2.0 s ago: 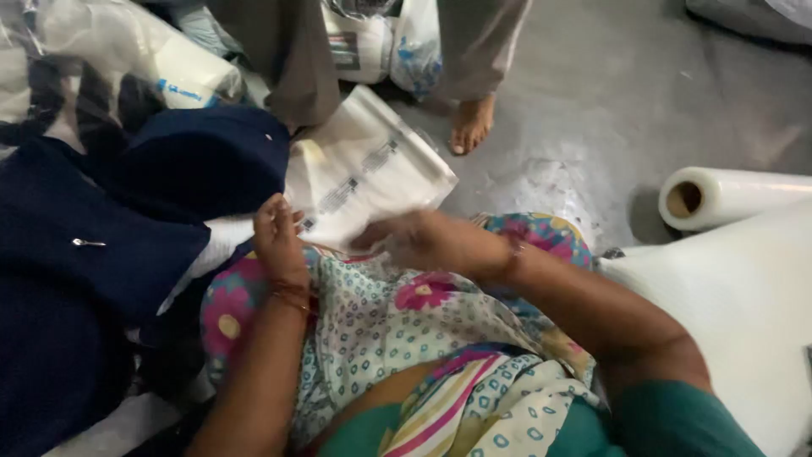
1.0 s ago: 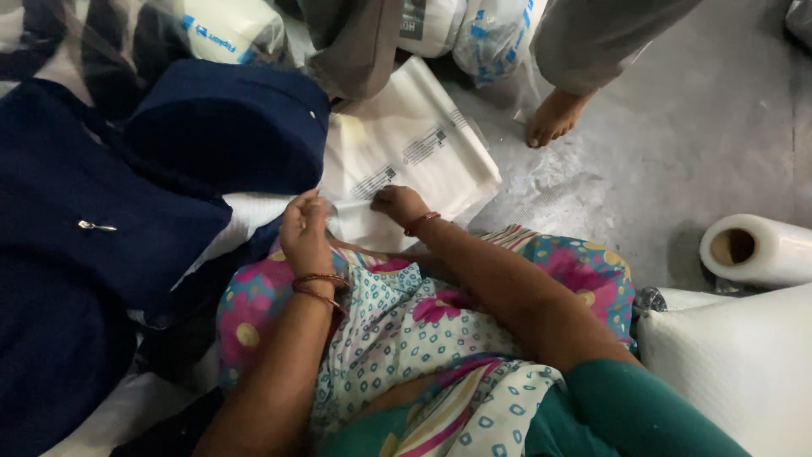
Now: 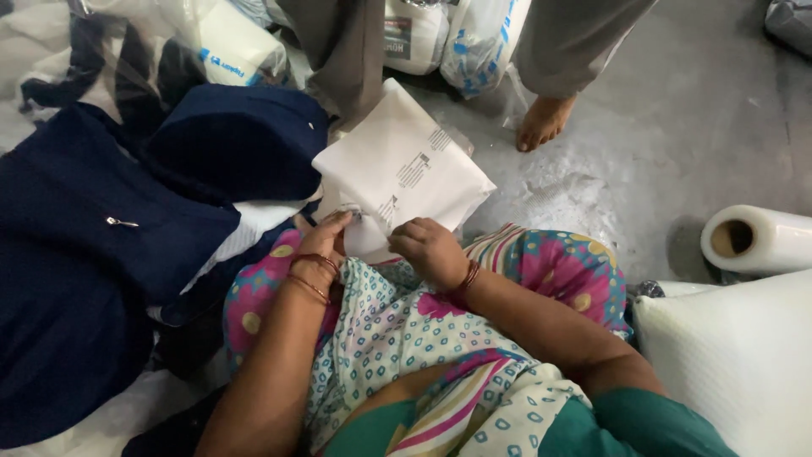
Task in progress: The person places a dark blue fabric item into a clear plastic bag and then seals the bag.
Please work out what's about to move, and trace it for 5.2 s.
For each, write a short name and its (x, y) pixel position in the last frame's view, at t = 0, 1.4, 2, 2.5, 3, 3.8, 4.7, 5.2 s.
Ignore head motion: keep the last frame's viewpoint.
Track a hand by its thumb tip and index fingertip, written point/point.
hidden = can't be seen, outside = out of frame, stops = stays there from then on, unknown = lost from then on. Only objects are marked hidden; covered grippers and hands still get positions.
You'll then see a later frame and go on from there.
translucent plastic bag: (400, 178) (409, 164) (406, 160) (405, 162) (416, 187) (548, 236) (420, 204) (417, 227)
left hand: (345, 213)/(352, 207) (422, 246)/(417, 244) (424, 248)/(419, 247) (420, 234)/(404, 218) (362, 212)/(362, 192) (562, 201)/(569, 170) (543, 296)/(533, 288) (466, 235)/(458, 239)
right hand: (398, 249)/(394, 242) (425, 201)/(432, 200) (428, 209)/(438, 217) (414, 214)/(434, 224) (468, 197)/(462, 206) (640, 243)/(673, 241) (418, 254)/(403, 242) (456, 276)/(443, 279)

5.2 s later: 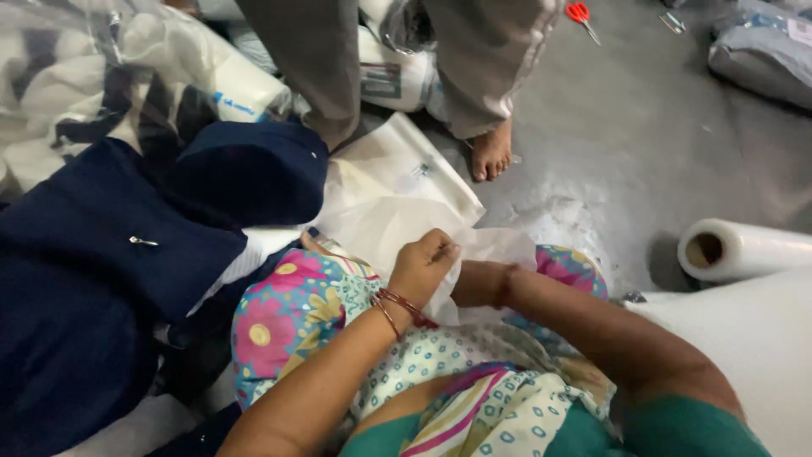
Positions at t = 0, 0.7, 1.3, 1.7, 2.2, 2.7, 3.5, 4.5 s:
translucent plastic bag: (412, 248) (400, 243) (450, 260) (397, 211) (403, 223) (398, 207) (424, 199) (458, 188)
dark blue fabric cushion: (247, 175) (245, 170) (287, 161) (578, 196) (561, 308) (529, 320) (538, 330) (544, 336)
left hand: (459, 251)/(452, 255) (453, 254)/(447, 253) (454, 264)/(452, 258) (438, 229)/(440, 222) (471, 233)/(466, 237) (475, 253)/(476, 250) (492, 266)/(489, 261) (474, 268)/(479, 258)
right hand: (452, 294)/(439, 297) (219, 154)/(176, 99) (304, 173)/(242, 140) (657, 182)/(627, 122) (602, 286)/(566, 247) (545, 333)/(516, 263) (528, 241)/(521, 234) (556, 328)/(544, 268)

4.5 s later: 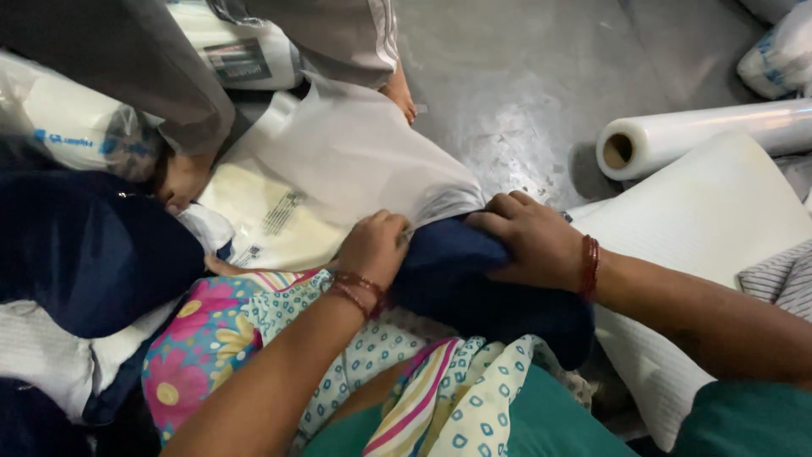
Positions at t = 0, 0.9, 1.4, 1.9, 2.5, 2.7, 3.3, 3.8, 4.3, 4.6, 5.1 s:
translucent plastic bag: (362, 163) (362, 202) (353, 208) (347, 207) (327, 212) (321, 204) (356, 158) (380, 167) (359, 150) (336, 137) (334, 209)
dark blue fabric cushion: (488, 286) (500, 277) (496, 273) (494, 270) (473, 264) (474, 260) (519, 264) (491, 265) (491, 268) (481, 265) (493, 267)
left hand: (406, 239)/(408, 227) (440, 244)/(424, 235) (435, 251)/(427, 246) (420, 238)/(412, 231) (422, 266)/(417, 261) (414, 277)/(410, 272) (433, 275)/(427, 268) (424, 288)/(420, 273) (440, 226)/(426, 219) (461, 251)/(449, 251) (435, 297)/(426, 294)
right hand: (494, 275)/(468, 221) (493, 249)/(475, 207) (472, 217)/(459, 193) (460, 248)/(439, 204) (433, 245)/(427, 236) (459, 186)/(448, 173) (502, 256)/(505, 182) (478, 268)/(481, 231) (458, 267)/(463, 230) (465, 270)/(473, 258) (522, 214)/(501, 215)

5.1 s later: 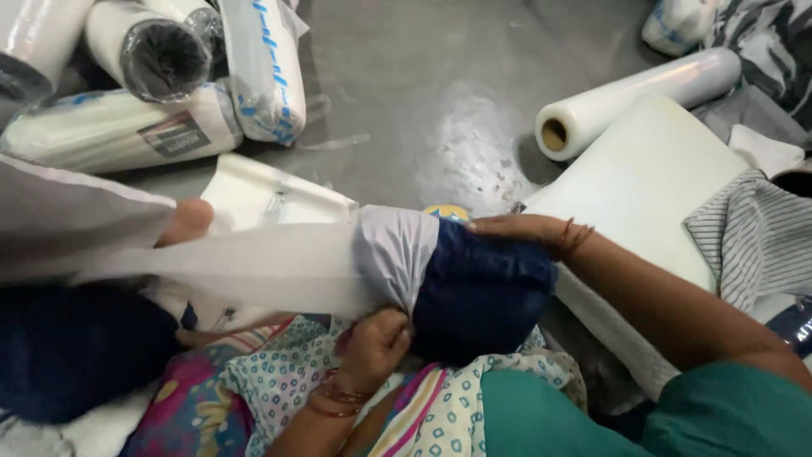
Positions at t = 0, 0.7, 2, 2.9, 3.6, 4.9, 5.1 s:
translucent plastic bag: (292, 264) (290, 223) (270, 268) (279, 261) (274, 233) (327, 205) (327, 208)
dark blue fabric cushion: (459, 282) (437, 260) (446, 310) (445, 305) (452, 300) (429, 276) (427, 275)
left hand: (408, 326)/(400, 324) (398, 325)/(397, 318) (385, 273)/(370, 280) (397, 266)/(386, 269) (402, 247)/(392, 249) (435, 265)/(411, 241) (430, 259)/(411, 249)
right hand: (472, 226)/(458, 230) (459, 296)/(425, 256) (420, 303)/(415, 274) (402, 269)/(401, 261) (455, 314)/(428, 256) (469, 238)/(453, 230) (477, 247)/(465, 223)

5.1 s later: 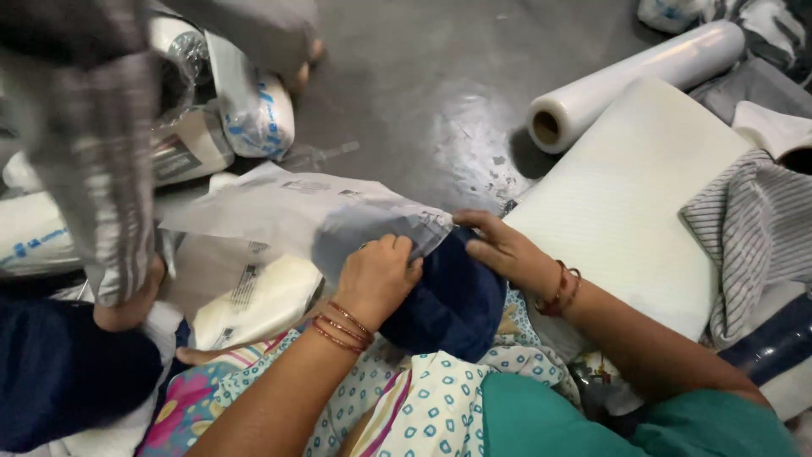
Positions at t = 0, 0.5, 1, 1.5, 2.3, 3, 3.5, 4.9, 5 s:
translucent plastic bag: (311, 222) (306, 230) (310, 203) (305, 133) (357, 118) (369, 125) (284, 151) (277, 185) (272, 186)
dark blue fabric cushion: (419, 279) (419, 287) (445, 260) (451, 263) (437, 253) (441, 249) (434, 242) (404, 271) (404, 269)
left hand: (420, 263)/(400, 255) (430, 255)/(416, 252) (454, 258)/(447, 256) (407, 234)/(374, 179) (414, 244)/(395, 215) (423, 240)/(414, 237) (448, 307)/(439, 300) (430, 262)/(424, 262) (431, 264)/(422, 269)
right hand: (467, 246)/(454, 221) (459, 292)/(455, 238) (488, 254)/(474, 211) (497, 247)/(455, 207) (449, 282)/(439, 236) (464, 260)/(462, 225) (436, 238)/(414, 205) (447, 323)/(433, 282) (445, 321)/(431, 281)

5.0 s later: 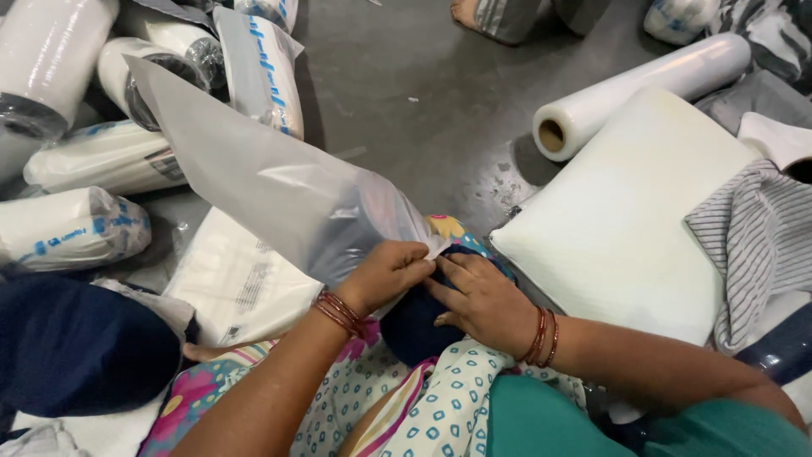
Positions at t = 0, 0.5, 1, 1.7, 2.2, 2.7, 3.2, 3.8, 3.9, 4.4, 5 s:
translucent plastic bag: (279, 184) (287, 257) (279, 241) (326, 233) (330, 230) (306, 264) (272, 280) (242, 301) (238, 294) (238, 315) (245, 300)
dark blue fabric cushion: (403, 270) (386, 286) (383, 244) (406, 266) (408, 269) (390, 276) (363, 289) (349, 314) (351, 306) (343, 317) (347, 304)
left hand: (430, 267)/(422, 272) (382, 307)/(374, 322) (405, 309)/(400, 310) (403, 291)/(376, 277) (411, 280)/(390, 267) (419, 295)/(406, 294) (395, 322)/(377, 328) (348, 297)/(338, 303) (350, 299)/(339, 305) (389, 312)/(377, 316) (385, 314)/(369, 318)
right hand: (441, 324)/(429, 283) (446, 252)/(425, 229) (445, 224)/(421, 186) (429, 307)/(409, 267) (444, 312)/(426, 257) (433, 322)/(402, 282) (378, 332)/(347, 299) (398, 314)/(366, 269) (401, 318)/(368, 286) (389, 313)/(373, 291) (403, 289)/(391, 283)

